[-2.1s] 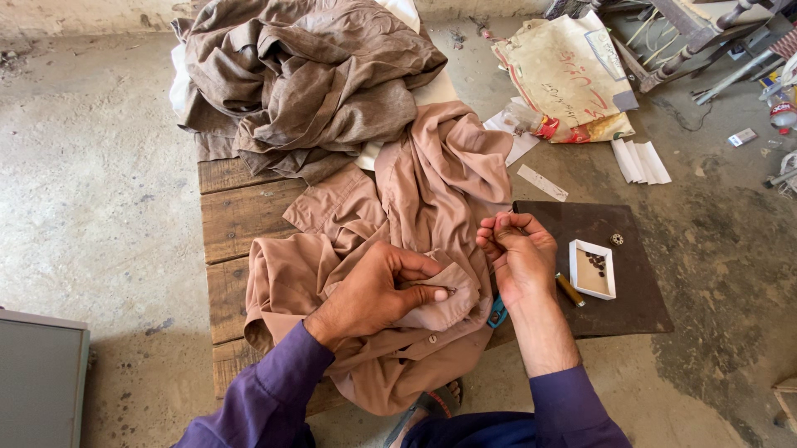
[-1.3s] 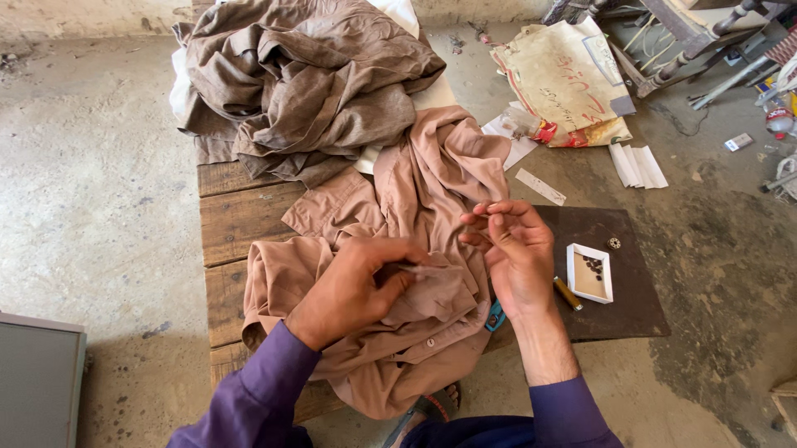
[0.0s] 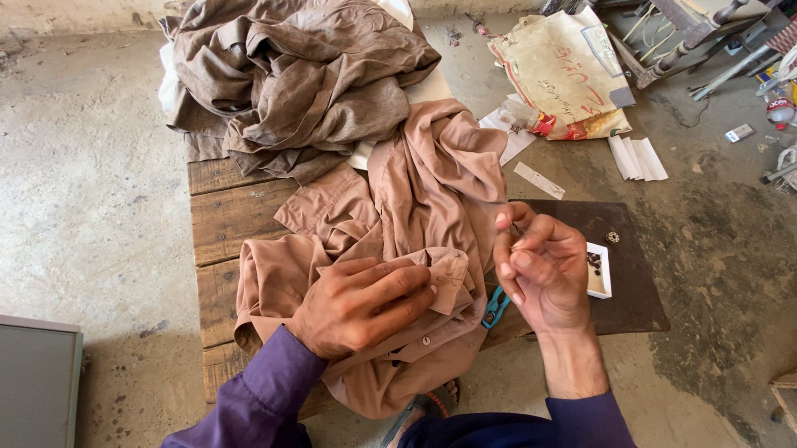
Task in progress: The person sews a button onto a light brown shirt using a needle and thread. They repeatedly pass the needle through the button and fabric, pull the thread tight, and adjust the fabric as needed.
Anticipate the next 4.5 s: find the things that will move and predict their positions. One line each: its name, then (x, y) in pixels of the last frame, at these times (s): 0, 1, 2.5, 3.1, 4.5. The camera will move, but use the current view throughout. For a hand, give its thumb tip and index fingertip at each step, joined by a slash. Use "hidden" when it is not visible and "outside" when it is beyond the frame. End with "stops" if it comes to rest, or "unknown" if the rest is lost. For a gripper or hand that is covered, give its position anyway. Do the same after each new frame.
sewing needle with thread: (509, 251) (449, 274) (447, 277) (455, 277) hidden
left hand: (412, 308)/(429, 288) (415, 311)/(432, 287) (417, 311)/(433, 288) (430, 309)/(440, 284) (426, 278)/(428, 262)
right hand: (525, 260)/(524, 258) (478, 272)/(462, 267) (483, 275)/(460, 268) (454, 281)/(449, 280) (440, 276)/(439, 266)

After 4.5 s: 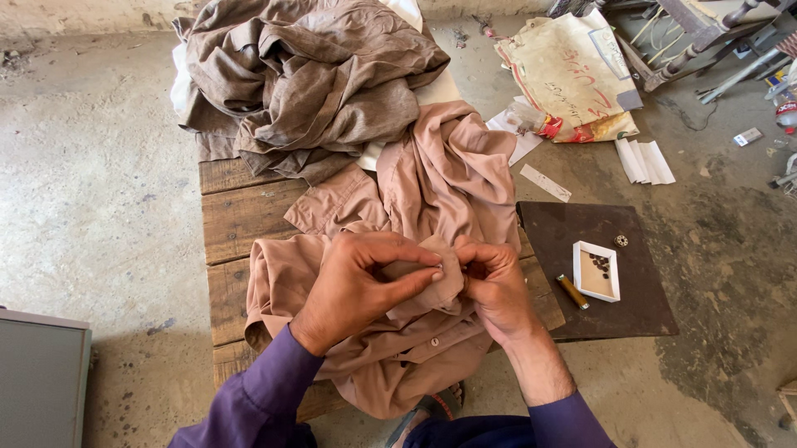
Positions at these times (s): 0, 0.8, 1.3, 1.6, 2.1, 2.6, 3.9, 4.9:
left hand: (432, 277)/(434, 261) (428, 283)/(439, 262) (431, 281)/(437, 265) (427, 277)/(436, 260) (427, 273)/(433, 257) (422, 263)/(428, 247) (416, 290)/(425, 274) (421, 286)/(432, 271)
right hand: (445, 276)/(444, 265) (436, 277)/(437, 272) (441, 275)/(442, 268) (440, 276)/(441, 274) (435, 269)/(440, 272) (435, 270)/(428, 272) (454, 268)/(442, 279) (437, 275)/(422, 284)

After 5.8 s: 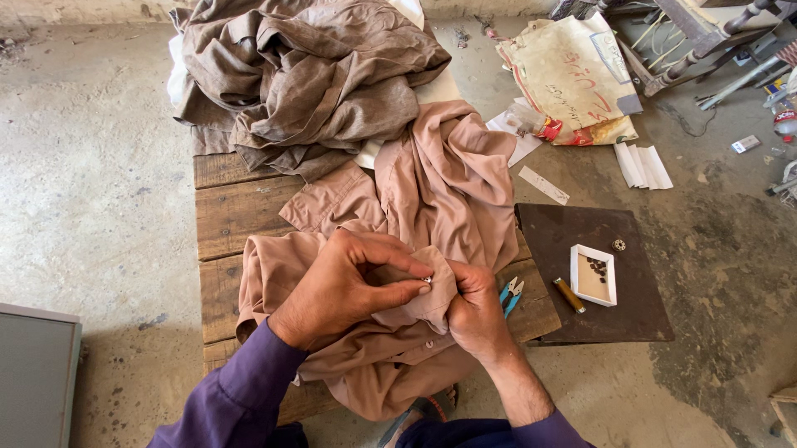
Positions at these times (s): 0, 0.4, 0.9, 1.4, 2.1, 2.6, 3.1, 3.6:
sewing needle with thread: hidden hidden (444, 258) (496, 242) (501, 240) (529, 226) (505, 246) (471, 300)
small shiny button: (427, 280) (424, 282) (414, 254) (424, 283) hidden hidden hidden hidden
left hand: (420, 291)/(432, 274) (413, 294)/(424, 278) (409, 270)/(415, 248) (419, 293)/(424, 264) (432, 311)/(428, 287) (429, 322)/(438, 306) (425, 361)/(442, 320) (430, 343)/(443, 320)
right hand: (434, 267)/(414, 295) (428, 276)/(419, 295) (450, 261)/(442, 256) (525, 223)/(507, 228) (502, 221)/(488, 230) (541, 235)/(539, 201) (517, 258)/(517, 240) (487, 299)/(498, 293)

